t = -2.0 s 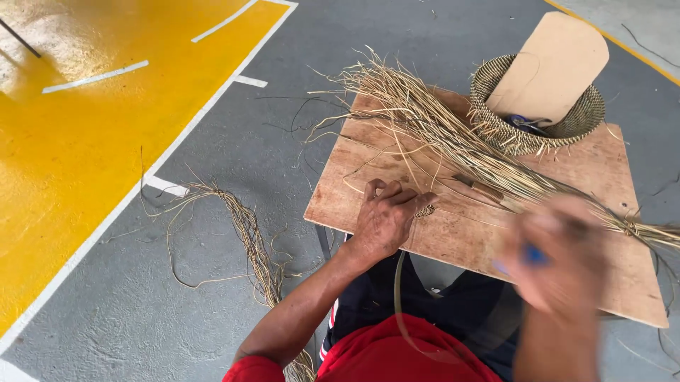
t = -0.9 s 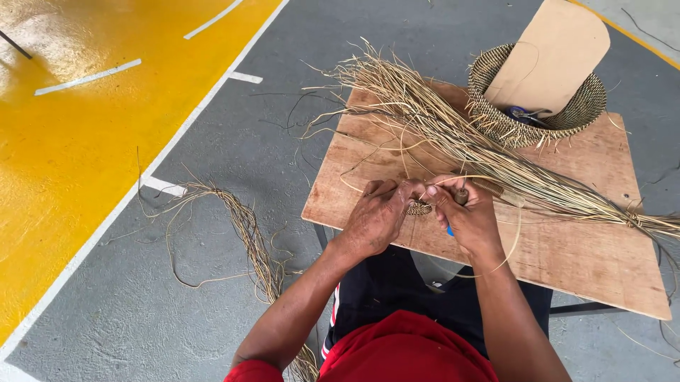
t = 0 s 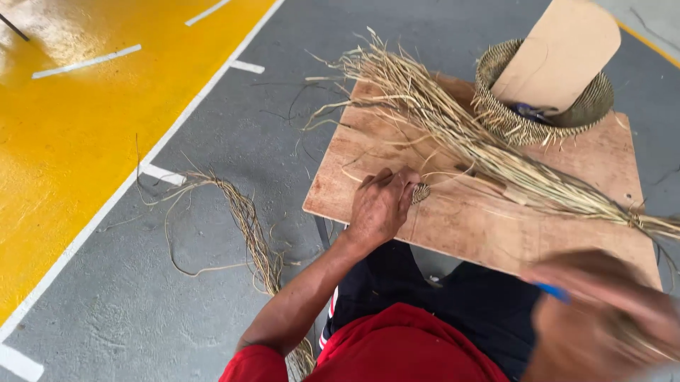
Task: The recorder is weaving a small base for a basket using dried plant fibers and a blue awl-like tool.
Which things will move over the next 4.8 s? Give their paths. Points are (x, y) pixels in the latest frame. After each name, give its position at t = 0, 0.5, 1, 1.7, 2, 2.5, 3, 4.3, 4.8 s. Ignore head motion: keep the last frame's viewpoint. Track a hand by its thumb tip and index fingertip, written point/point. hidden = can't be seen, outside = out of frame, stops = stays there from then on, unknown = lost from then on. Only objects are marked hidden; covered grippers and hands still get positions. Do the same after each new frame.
small round woven basket base: (412, 191) (414, 200) (422, 206) (414, 189) (414, 189) (412, 194) (415, 198) (411, 194) (415, 186)
blue-handled awl: (563, 296) (443, 228) (484, 247) (529, 285) (601, 326) (629, 316) (452, 212) (436, 208) (447, 211)
long thin weaving fiber strand: (457, 175) (423, 145) (451, 131) (449, 124) (458, 96) (448, 112) (505, 175) (434, 94) (458, 124)
left hand: (413, 190)/(413, 180) (411, 192)/(412, 179) (419, 201)/(420, 189) (413, 192)/(415, 179) (412, 198)/(424, 179) (404, 195)/(416, 181) (408, 195)/(418, 183) (407, 185)/(417, 170) (409, 188)/(422, 169)
right hand: (532, 258)/(530, 241) (426, 207)/(424, 195) (451, 223)/(450, 216) (550, 281)/(539, 267) (676, 368)/(638, 319) (671, 317)/(645, 311) (426, 198)/(429, 187) (419, 190)/(429, 184) (471, 237)/(474, 221)

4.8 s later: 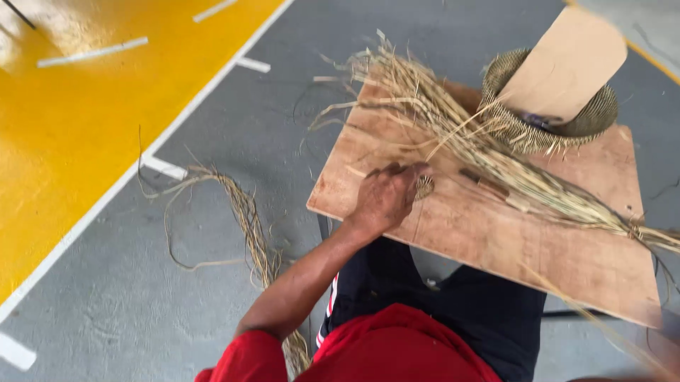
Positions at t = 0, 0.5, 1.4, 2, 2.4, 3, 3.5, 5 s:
small round woven basket base: (419, 187) (429, 202) (426, 197) (426, 198) (425, 197) (423, 196) (421, 199) (434, 212)
blue-handled awl: (449, 212) (463, 216) (462, 215) (457, 217) (456, 216) (454, 194) (482, 233) (471, 246)
long thin weaving fiber strand: (462, 125) (445, 326) (504, 170) (497, 169) (496, 168) (465, 161) (458, 138) (474, 187)
left hand: (412, 189)/(426, 170) (423, 205)/(437, 192) (409, 204)/(436, 167) (410, 201)/(439, 166) (412, 201)/(438, 166) (413, 196)/(419, 175) (410, 182)/(416, 166) (400, 175)/(418, 191)
right hand: (474, 238)/(477, 221) (447, 175)/(445, 160) (443, 180)/(441, 183) (438, 182)/(435, 184) (437, 183)/(434, 185) (427, 184)/(429, 189) (456, 218)/(463, 206) (451, 225)/(454, 216)

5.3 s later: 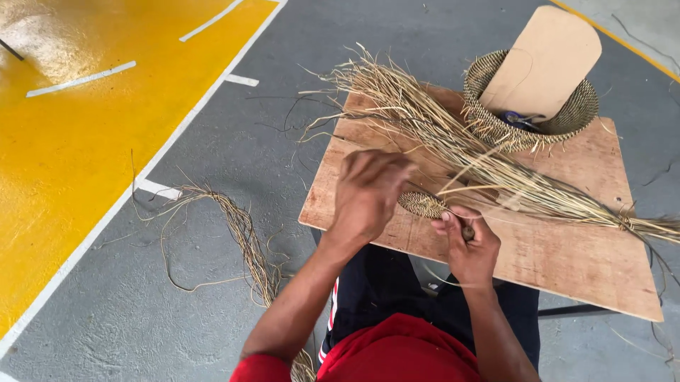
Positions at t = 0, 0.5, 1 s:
small round woven basket base: (422, 205) (434, 204) (446, 207)
blue-handled awl: (467, 232) (475, 224) (485, 220)
long thin weaving fiber strand: (467, 170) (482, 165) (498, 175)
left hand: (404, 177)/(410, 165) (431, 192)/(441, 186) (438, 198)/(442, 190)
right hand: (447, 217)/(450, 208) (453, 215)/(456, 205) (461, 200)/(465, 194)

